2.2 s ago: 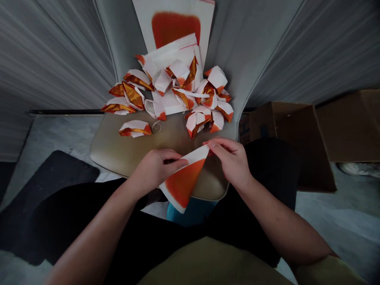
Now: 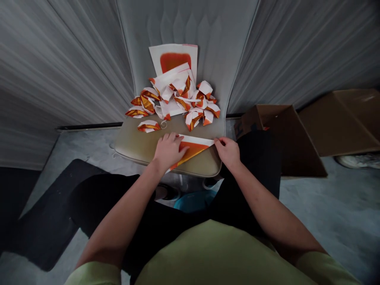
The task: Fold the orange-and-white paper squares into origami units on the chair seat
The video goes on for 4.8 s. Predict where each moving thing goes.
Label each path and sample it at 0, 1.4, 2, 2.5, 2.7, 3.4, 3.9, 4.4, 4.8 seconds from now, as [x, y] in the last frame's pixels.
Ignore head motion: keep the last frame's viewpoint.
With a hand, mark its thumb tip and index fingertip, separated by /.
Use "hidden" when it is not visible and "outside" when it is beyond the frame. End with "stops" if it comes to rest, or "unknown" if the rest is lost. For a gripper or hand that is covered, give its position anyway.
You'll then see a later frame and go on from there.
orange-and-white paper folded into a triangle: [189, 149] [192, 141] [183, 142] [184, 144] [184, 143] [184, 152] [194, 165] [180, 148] [180, 146]
left hand: [185, 145]/[183, 137] [190, 143]/[190, 133] [183, 170]/[180, 153] [168, 174]/[166, 160] [165, 174]/[163, 161] [175, 161]/[178, 155] [180, 171]/[185, 165] [184, 167]/[182, 155] [183, 166]/[180, 159]
right hand: [215, 138]/[215, 146] [199, 148]/[199, 135] [201, 148]/[198, 136] [201, 148]/[199, 135] [201, 147]/[199, 135] [198, 150]/[197, 143] [193, 149]/[184, 149] [186, 149]/[181, 146] [192, 162]/[188, 156]

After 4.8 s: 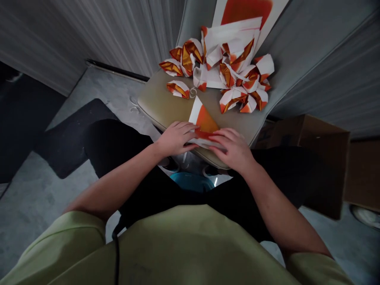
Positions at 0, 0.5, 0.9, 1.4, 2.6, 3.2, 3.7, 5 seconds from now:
orange-and-white paper folded into a triangle: [204, 124] [205, 125] [204, 124] [203, 125] [207, 127] [207, 126] [207, 126] [213, 136]
left hand: [198, 146]/[197, 137] [198, 139]/[195, 138] [207, 167]/[214, 157] [207, 165]/[212, 149] [206, 165]/[214, 150] [194, 160]/[203, 146] [193, 158]/[201, 142] [203, 158]/[205, 153]
right hand: [210, 145]/[208, 137] [214, 144]/[214, 145] [215, 142]/[215, 144] [215, 142]/[215, 143] [224, 168]/[236, 153] [204, 162]/[212, 146] [201, 162]/[211, 146] [209, 160]/[208, 147]

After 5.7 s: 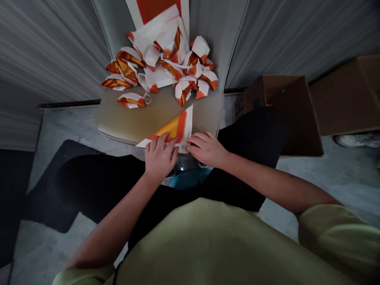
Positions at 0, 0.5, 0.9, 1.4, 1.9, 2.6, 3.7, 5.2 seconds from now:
right hand: [188, 150]/[187, 150] [189, 151]/[190, 152] [189, 152]/[189, 153] [189, 152]/[189, 152] [189, 152]/[188, 152] [191, 152]/[190, 153] [193, 143]/[194, 143] [192, 116]/[193, 116]

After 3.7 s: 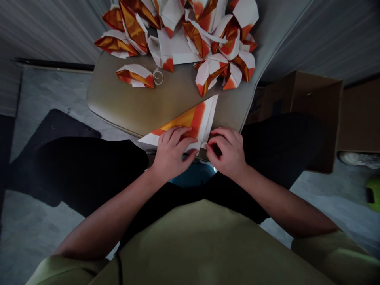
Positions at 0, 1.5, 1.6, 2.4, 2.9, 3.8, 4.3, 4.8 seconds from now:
orange-and-white paper folded into a triangle: [188, 126] [187, 127] [187, 126] [190, 131] [191, 131] [190, 135] stops
thin white paper strip: hidden [210, 118] [211, 117] [204, 121] [202, 113] [201, 110] [208, 99] [212, 77]
left hand: [194, 149]/[196, 141] [194, 149]/[196, 142] [194, 147]/[195, 141] [203, 138]/[201, 117] [202, 139]/[200, 113] [201, 141]/[199, 116] [199, 143]/[199, 118] [199, 144]/[199, 118]
right hand: [208, 145]/[209, 146] [213, 111]/[213, 111] [215, 112]/[216, 111] [207, 127]/[207, 128] [206, 116]/[207, 118] [209, 126]/[208, 118] [209, 110]/[212, 112] [215, 82]/[217, 85]

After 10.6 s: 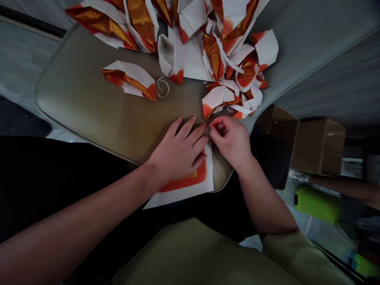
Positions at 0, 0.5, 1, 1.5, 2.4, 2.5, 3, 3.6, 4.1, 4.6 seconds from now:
left hand: [203, 152]/[206, 136] [204, 153]/[208, 136] [204, 152]/[208, 136] [205, 152]/[208, 136] [203, 152]/[209, 138] [202, 152]/[209, 138] [202, 153]/[208, 138] [202, 153]/[208, 139] [204, 154]/[207, 141] [204, 153]/[207, 144]
right hand: [211, 128]/[210, 127] [211, 127]/[210, 127] [211, 127]/[209, 127] [211, 131]/[209, 130] [213, 139]/[212, 138] [214, 141]/[212, 139] [216, 143]/[214, 142] [218, 139]/[215, 135] [213, 136]/[209, 134] [213, 136]/[210, 134]

